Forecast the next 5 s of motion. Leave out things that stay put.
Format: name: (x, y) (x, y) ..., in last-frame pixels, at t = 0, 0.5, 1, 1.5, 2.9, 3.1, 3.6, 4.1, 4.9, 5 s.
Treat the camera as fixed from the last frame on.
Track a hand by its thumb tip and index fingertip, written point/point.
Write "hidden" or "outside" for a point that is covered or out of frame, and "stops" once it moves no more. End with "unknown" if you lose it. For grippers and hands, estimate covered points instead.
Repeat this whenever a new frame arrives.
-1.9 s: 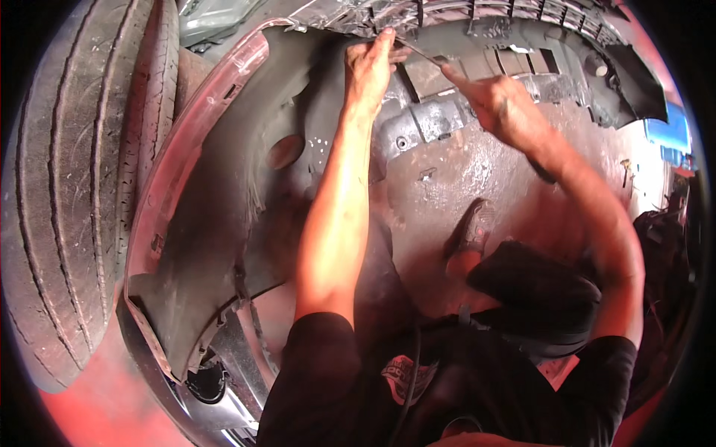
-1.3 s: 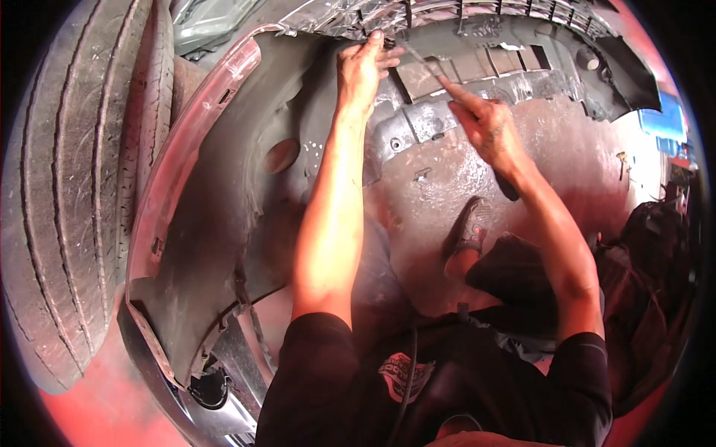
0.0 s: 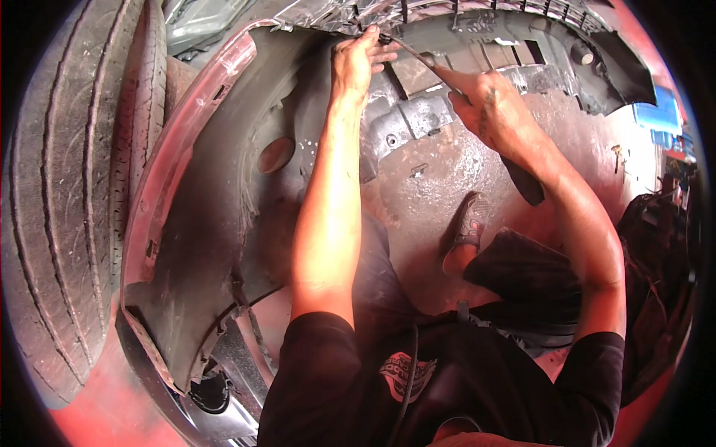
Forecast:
long screwdriver with dark handle: (475, 110) (447, 121) (479, 120) (468, 118) (497, 81) (501, 71) (456, 71) (459, 65) (481, 65) (481, 65)
left hand: (372, 25)/(386, 38) (369, 26)/(383, 43) (388, 38)/(396, 44) (382, 40)/(389, 45) (379, 44)/(382, 47) (377, 45)/(380, 48) (374, 45)/(378, 46) (375, 43)/(379, 47) (382, 41)/(390, 43) (384, 41)/(392, 44)
right hand: (464, 98)/(440, 72) (437, 110)/(424, 78) (452, 83)/(446, 72) (436, 85)/(437, 82) (457, 59)/(436, 45) (461, 57)/(437, 40) (447, 68)/(425, 47) (443, 61)/(424, 40) (454, 56)/(436, 42) (457, 54)/(437, 41)

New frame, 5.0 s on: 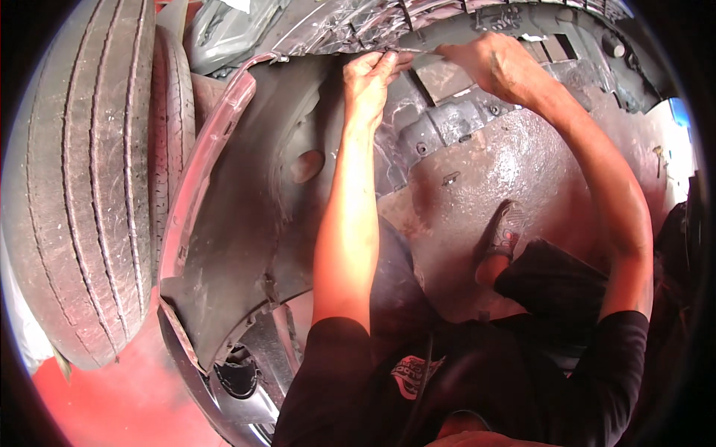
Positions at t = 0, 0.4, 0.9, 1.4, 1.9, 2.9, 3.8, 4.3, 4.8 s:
long screwdriver with dark handle: (492, 67) (467, 111) (495, 77) (497, 65) (466, 83) (458, 114) (489, 82) (452, 135) (462, 132)
left hand: (393, 53)/(403, 55) (392, 55)/(402, 55) (396, 52)/(404, 55) (388, 55)/(396, 56) (387, 54)/(397, 56) (391, 54)/(403, 57) (388, 53)/(399, 55) (374, 55)/(388, 55) (368, 59)/(380, 56)
right hand: (466, 58)/(445, 47) (451, 89)/(435, 68) (462, 67)/(449, 53) (466, 60)/(441, 43) (451, 79)/(433, 58) (442, 93)/(432, 79) (456, 73)/(441, 61) (467, 145)/(457, 142) (474, 179)/(473, 153)

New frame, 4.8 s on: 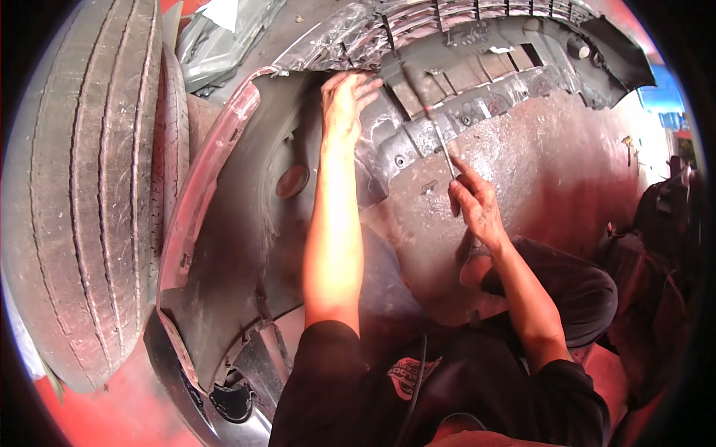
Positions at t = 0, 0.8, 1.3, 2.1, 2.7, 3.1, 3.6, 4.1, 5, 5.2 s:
long screwdriver with dark handle: (441, 141) (600, 101) (621, 112) (637, 111) (471, 129) (472, 120) (496, 104) (545, 95) (481, 120) (450, 142)
left hand: (354, 75)/(364, 73) (331, 72)/(348, 70) (338, 72)/(346, 68) (336, 75)/(345, 71) (345, 67)/(352, 66) (347, 68)/(357, 64) (347, 69)/(357, 67) (331, 76)/(343, 70) (369, 83)/(372, 75) (375, 79)/(379, 78)
right hand: (455, 183)/(452, 160) (565, 111)/(567, 76) (565, 113)/(568, 73) (585, 115)/(591, 75) (511, 153)/(498, 141) (510, 154)/(492, 132) (518, 134)/(510, 115) (536, 115)/(537, 85) (494, 142)/(487, 131) (481, 150)/(462, 157)

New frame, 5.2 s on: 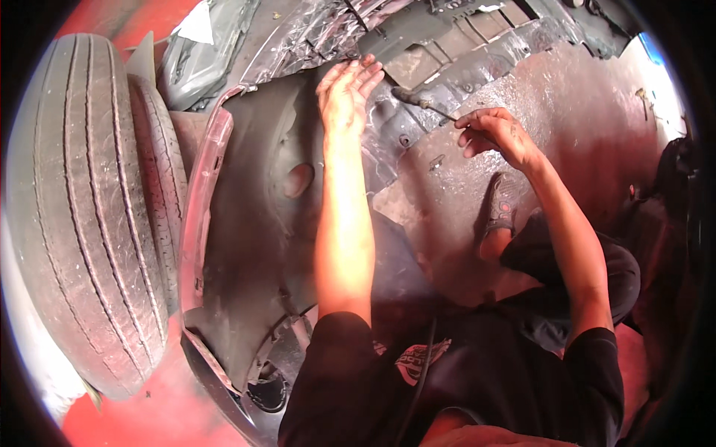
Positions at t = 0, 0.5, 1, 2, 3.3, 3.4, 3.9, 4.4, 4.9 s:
long screwdriver with dark handle: (445, 115) (430, 108) (422, 120) (419, 137) (464, 69) (466, 65) (468, 60) (468, 46) (463, 85)
left hand: (353, 65)/(357, 63) (345, 66)/(354, 65) (336, 64)/(349, 66) (339, 58)/(346, 56) (337, 59)/(353, 52) (337, 59)/(352, 52) (340, 59)/(354, 52) (345, 57)/(355, 54) (351, 59)/(357, 56)
right hand: (479, 120)/(461, 129) (429, 107)/(430, 107) (397, 89)/(392, 76) (381, 89)/(367, 69) (408, 61)/(377, 50) (408, 59)/(376, 47) (408, 59)/(376, 47) (397, 50)/(379, 46) (386, 64)/(385, 57)

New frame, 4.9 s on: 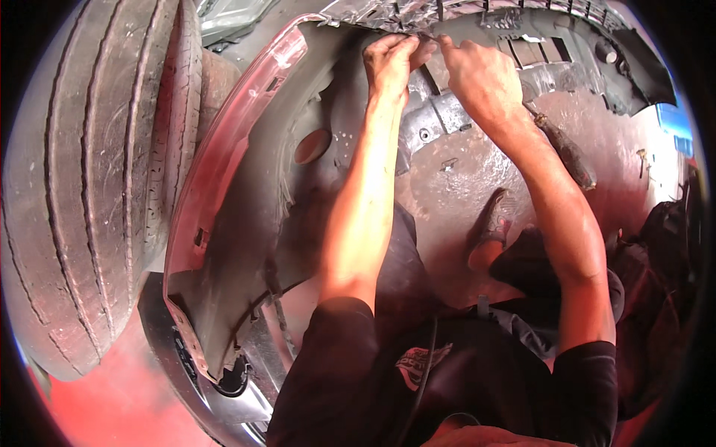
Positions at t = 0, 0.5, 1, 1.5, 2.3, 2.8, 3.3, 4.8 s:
long screwdriver with dark handle: (517, 98) (482, 87) (499, 81) (497, 79) (529, 85) (525, 69) (525, 67) (488, 78)
right hand: (452, 56)/(450, 48) (457, 63)/(445, 48) (458, 51)/(443, 37) (449, 55)/(436, 44) (468, 56)/(446, 40) (439, 42)/(440, 42) (455, 44)/(438, 33) (453, 55)/(433, 34)

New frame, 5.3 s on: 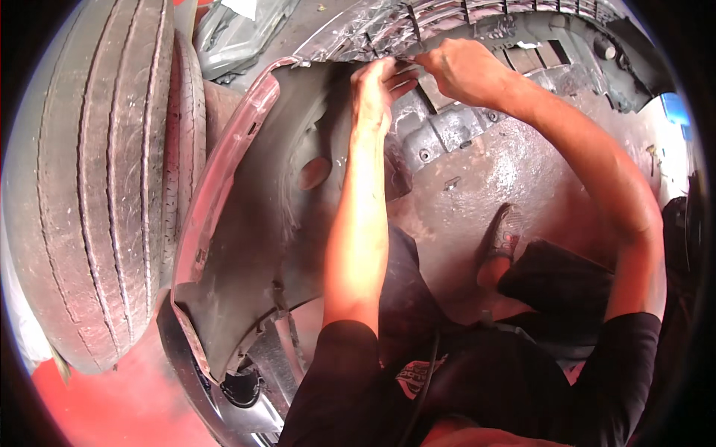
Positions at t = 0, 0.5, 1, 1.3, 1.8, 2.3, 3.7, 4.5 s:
long screwdriver with dark handle: (487, 85) (499, 107) (475, 135) (446, 153) (459, 161) (482, 129) (474, 109) (445, 138)
left hand: (386, 59)/(399, 57) (366, 36)/(390, 52) (368, 44)/(389, 60) (370, 46)/(384, 59) (365, 42)/(381, 51) (371, 43)/(387, 56) (369, 44)/(385, 53) (371, 47)/(387, 59)
right hand: (439, 70)/(432, 63) (421, 69)/(405, 54) (413, 72)/(404, 58) (408, 78)/(406, 59) (435, 94)/(434, 71) (417, 72)/(409, 56) (425, 74)/(411, 47) (425, 71)/(420, 52)

